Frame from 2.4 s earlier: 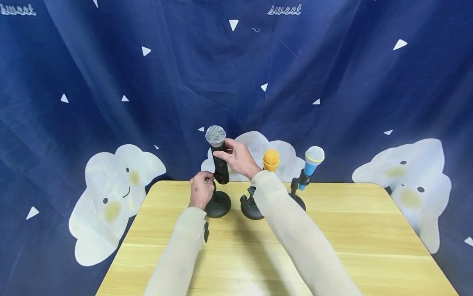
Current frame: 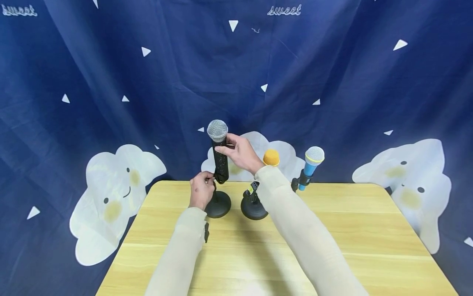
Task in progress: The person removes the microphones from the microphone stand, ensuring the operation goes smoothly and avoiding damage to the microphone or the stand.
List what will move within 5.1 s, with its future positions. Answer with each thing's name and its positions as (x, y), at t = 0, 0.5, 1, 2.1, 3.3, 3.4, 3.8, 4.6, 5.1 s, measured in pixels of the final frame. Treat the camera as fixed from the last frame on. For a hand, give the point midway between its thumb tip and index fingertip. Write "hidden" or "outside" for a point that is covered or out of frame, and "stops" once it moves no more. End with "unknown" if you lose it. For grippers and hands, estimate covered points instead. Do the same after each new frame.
right hand: (215, 146) (216, 145) (214, 140) (215, 142) (212, 139) (213, 139) (215, 140) (215, 135) (215, 133)

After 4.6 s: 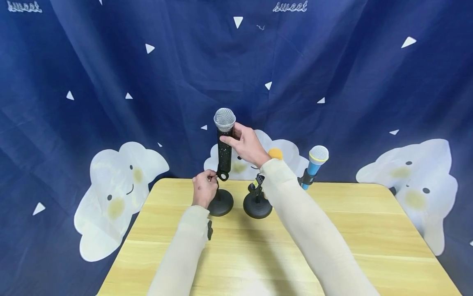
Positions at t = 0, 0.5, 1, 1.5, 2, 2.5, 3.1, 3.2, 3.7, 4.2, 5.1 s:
black microphone with silver head: (225, 145) (225, 143) (225, 143) (224, 142) (224, 139) (225, 141) (226, 143) (227, 143) (227, 152) (228, 154) (229, 162)
right hand: (219, 133) (219, 132) (220, 131) (219, 127) (220, 123) (221, 126) (224, 130) (224, 131) (224, 139) (224, 142) (223, 149)

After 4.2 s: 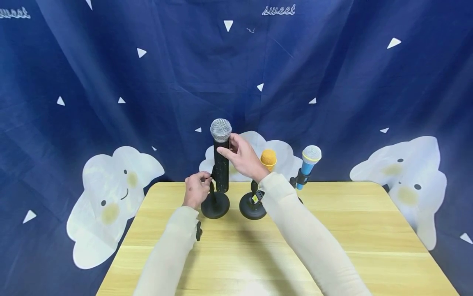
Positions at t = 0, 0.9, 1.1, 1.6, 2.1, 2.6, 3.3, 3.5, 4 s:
black microphone with silver head: (222, 156) (223, 164) (222, 167) (222, 175) (221, 182) (222, 187) (220, 195) (220, 196) (220, 202)
right hand: (217, 144) (217, 151) (217, 155) (216, 163) (216, 172) (216, 177) (214, 183) (214, 185) (215, 191)

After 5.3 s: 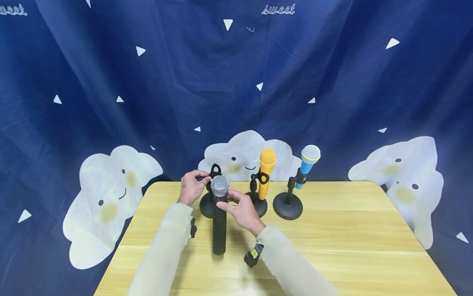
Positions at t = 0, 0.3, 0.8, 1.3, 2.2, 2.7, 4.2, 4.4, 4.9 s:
black microphone with silver head: (220, 215) (221, 218) (222, 222) (222, 225) (222, 231) (222, 232) (224, 232) (224, 233) (225, 238)
right hand: (216, 198) (218, 200) (221, 203) (220, 205) (220, 213) (222, 212) (225, 210) (225, 211) (226, 216)

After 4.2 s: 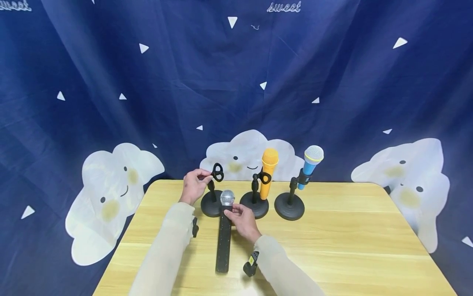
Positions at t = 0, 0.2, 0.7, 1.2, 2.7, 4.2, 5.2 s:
black microphone with silver head: (225, 232) (225, 233) (226, 237) (227, 239) (224, 249) stops
right hand: (226, 210) (227, 211) (227, 215) (227, 217) (223, 227) (222, 229) (228, 228)

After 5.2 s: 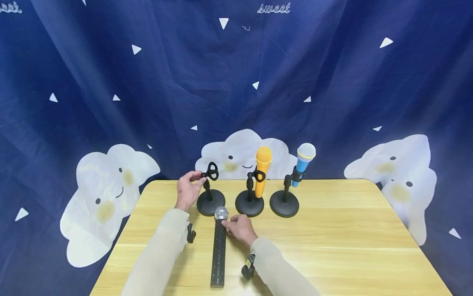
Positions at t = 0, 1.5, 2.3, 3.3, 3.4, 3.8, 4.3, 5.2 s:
left hand: (202, 176) (224, 179) (236, 179) (243, 177) (243, 176) (246, 174) (250, 171) (255, 171)
right hand: (224, 226) (243, 210) (254, 196) (263, 184) (265, 182) (266, 177) (266, 173) (262, 169)

